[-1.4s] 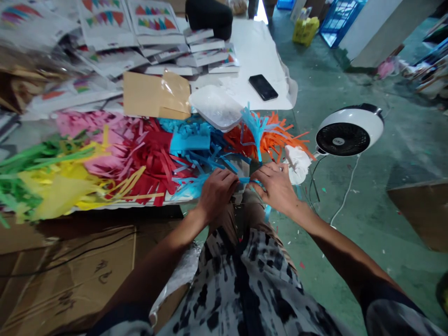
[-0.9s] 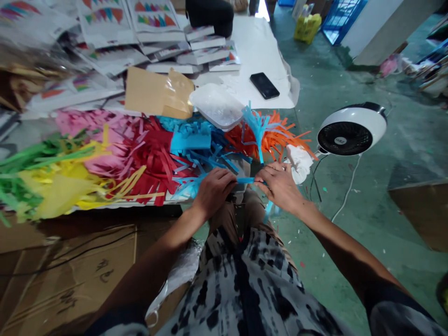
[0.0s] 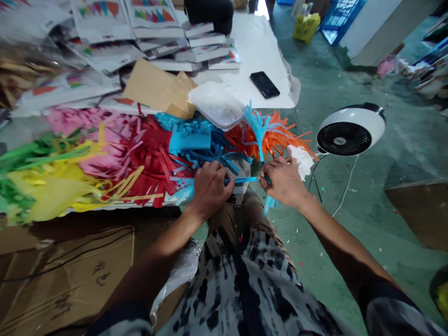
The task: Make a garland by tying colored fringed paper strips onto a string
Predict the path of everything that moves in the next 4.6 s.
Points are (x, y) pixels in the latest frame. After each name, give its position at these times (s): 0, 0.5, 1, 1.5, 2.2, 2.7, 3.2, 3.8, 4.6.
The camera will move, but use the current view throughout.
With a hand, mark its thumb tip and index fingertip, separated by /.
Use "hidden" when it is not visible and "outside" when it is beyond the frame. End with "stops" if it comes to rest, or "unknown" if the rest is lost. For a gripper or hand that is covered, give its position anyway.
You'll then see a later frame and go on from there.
blue fringed paper strip: (245, 180) (247, 180) (253, 179) (247, 179) (249, 179) (248, 195) (254, 199) (260, 246) (240, 216)
left hand: (234, 177)/(229, 180) (220, 184)/(234, 183) (247, 182)/(247, 182) (240, 178)/(235, 178) (231, 180)/(242, 177) (244, 206)/(250, 198) (253, 207)/(254, 204) (276, 217)/(267, 220) (238, 170)/(225, 171)
right hand: (261, 178)/(264, 178) (272, 185)/(259, 181) (261, 182)/(256, 179) (259, 177)/(261, 181) (263, 180)/(255, 179) (251, 204)/(249, 199) (262, 201)/(253, 200) (275, 200)/(270, 201) (276, 208)/(262, 204)

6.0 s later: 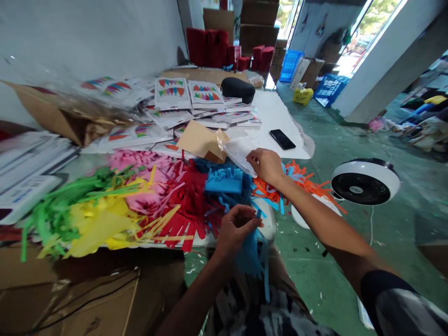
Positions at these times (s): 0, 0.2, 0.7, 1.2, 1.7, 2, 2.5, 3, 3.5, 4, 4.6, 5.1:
blue fringed paper strip: (251, 250) (244, 249) (270, 252) (282, 266) (286, 303) (287, 286) (283, 301) (280, 300) (267, 224) (278, 176) (274, 178) (274, 178)
left hand: (263, 219)/(255, 215) (256, 218)/(252, 213) (296, 247)/(293, 246) (316, 277)/(319, 276) (334, 287)/(310, 275) (333, 285)/(321, 264) (321, 268)/(312, 269) (319, 279)/(309, 287) (252, 220)/(256, 221) (200, 180)/(201, 176) (197, 183)/(196, 185) (177, 185)/(178, 187)
right hand: (250, 159)/(248, 160) (259, 190)/(255, 192) (312, 250)/(302, 247) (334, 280)/(319, 279) (336, 292)/(320, 277) (336, 285)/(328, 278) (328, 266)/(316, 259) (325, 277)/(321, 273) (313, 212)/(303, 207) (275, 207)/(271, 195) (255, 204)/(253, 200) (194, 189)/(198, 189)

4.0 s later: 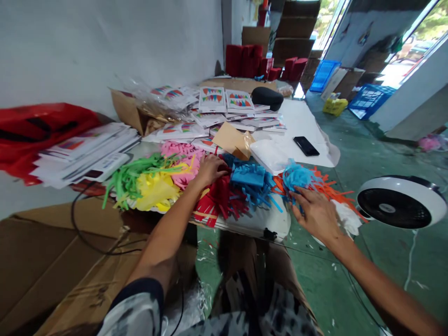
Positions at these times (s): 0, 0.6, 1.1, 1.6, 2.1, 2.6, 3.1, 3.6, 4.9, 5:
red fringed paper strip: hidden hidden (217, 181) (212, 182) (214, 138) (256, 199) (320, 319) (305, 274) (312, 317) (316, 308)
left hand: (226, 171)/(227, 168) (226, 171)/(225, 174) (212, 170)/(212, 172) (193, 167)/(197, 164) (168, 149)/(183, 148) (240, 197)/(239, 186) (366, 330)/(329, 291) (316, 242)/(311, 237) outside/(305, 314) (300, 331)/(302, 302)
right hand: (292, 203)/(289, 192) (274, 196)/(272, 193) (222, 177)/(225, 177) (223, 165)/(220, 167) (244, 102)/(237, 108) (292, 190)/(279, 184) (368, 278)/(295, 221) (325, 261)/(303, 244) (330, 306)/(344, 310) (334, 289)/(347, 297)

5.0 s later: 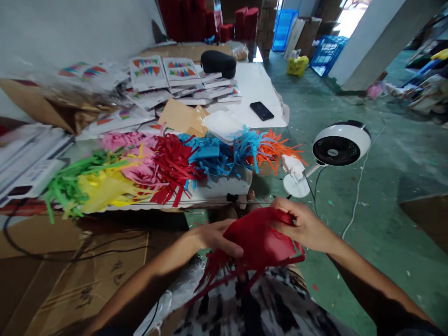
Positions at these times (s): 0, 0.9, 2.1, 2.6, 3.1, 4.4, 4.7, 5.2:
red fringed paper strip: (258, 239) (250, 187) (244, 186) (248, 186) (251, 185) (245, 191) stops
left hand: (241, 257)/(253, 239) (248, 202)/(253, 191) (234, 185)/(232, 182) (252, 206)/(256, 193) (247, 204)/(251, 194) (234, 195)/(233, 196) (230, 192)/(228, 196) (232, 189)/(228, 191)
right hand: (269, 221)/(279, 223) (258, 196)/(259, 177) (259, 184)/(261, 186) (280, 182)/(278, 179) (261, 199)/(254, 192) (257, 191)/(261, 193) stops

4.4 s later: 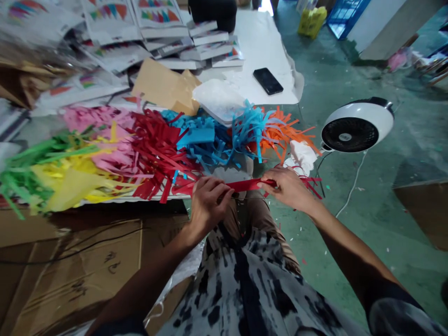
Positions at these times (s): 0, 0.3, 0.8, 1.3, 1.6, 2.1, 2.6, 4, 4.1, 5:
red fringed paper strip: (244, 185) (242, 185) (243, 184) (253, 183) (246, 183) (253, 182) (251, 180) (255, 182) stops
left hand: (231, 190)/(231, 191) (227, 186)/(224, 190) (229, 183)/(225, 184) (235, 194)/(253, 190) (217, 192)/(231, 194) (247, 191)/(250, 190) (242, 183)/(240, 186) (248, 187)/(250, 186) (248, 185)/(248, 186) (241, 183)/(254, 181)
right hand: (258, 184)/(263, 186) (257, 182)/(264, 184) (258, 181)/(263, 184) (277, 190)/(267, 178) (265, 193)/(257, 186) (263, 187)/(257, 184) (265, 181)/(263, 182) (273, 192)/(259, 183) (270, 188)/(260, 181) (264, 179)/(258, 180)

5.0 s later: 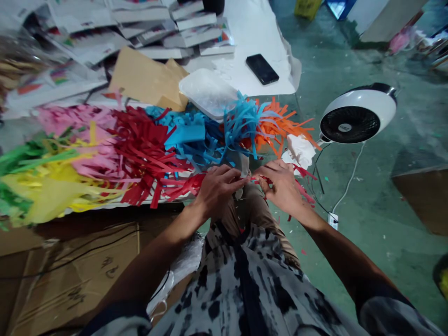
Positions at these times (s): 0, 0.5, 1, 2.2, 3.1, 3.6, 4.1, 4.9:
red fringed paper strip: (251, 179) (242, 180) (238, 203) (240, 250) (203, 206) (196, 199) (185, 209) (207, 281)
left hand: (236, 183)/(250, 180) (224, 193)/(232, 186) (227, 211)/(234, 207) (252, 208)/(245, 207) (218, 174)/(215, 167) (207, 168)/(209, 171) (194, 170)/(198, 171) (239, 229)/(236, 223)
right hand: (261, 177)/(254, 178) (268, 183)/(257, 178) (248, 203)/(238, 199) (252, 217)/(239, 196) (219, 123)/(210, 122) (210, 102)/(212, 102) (196, 100)/(194, 102) (235, 209)/(241, 201)

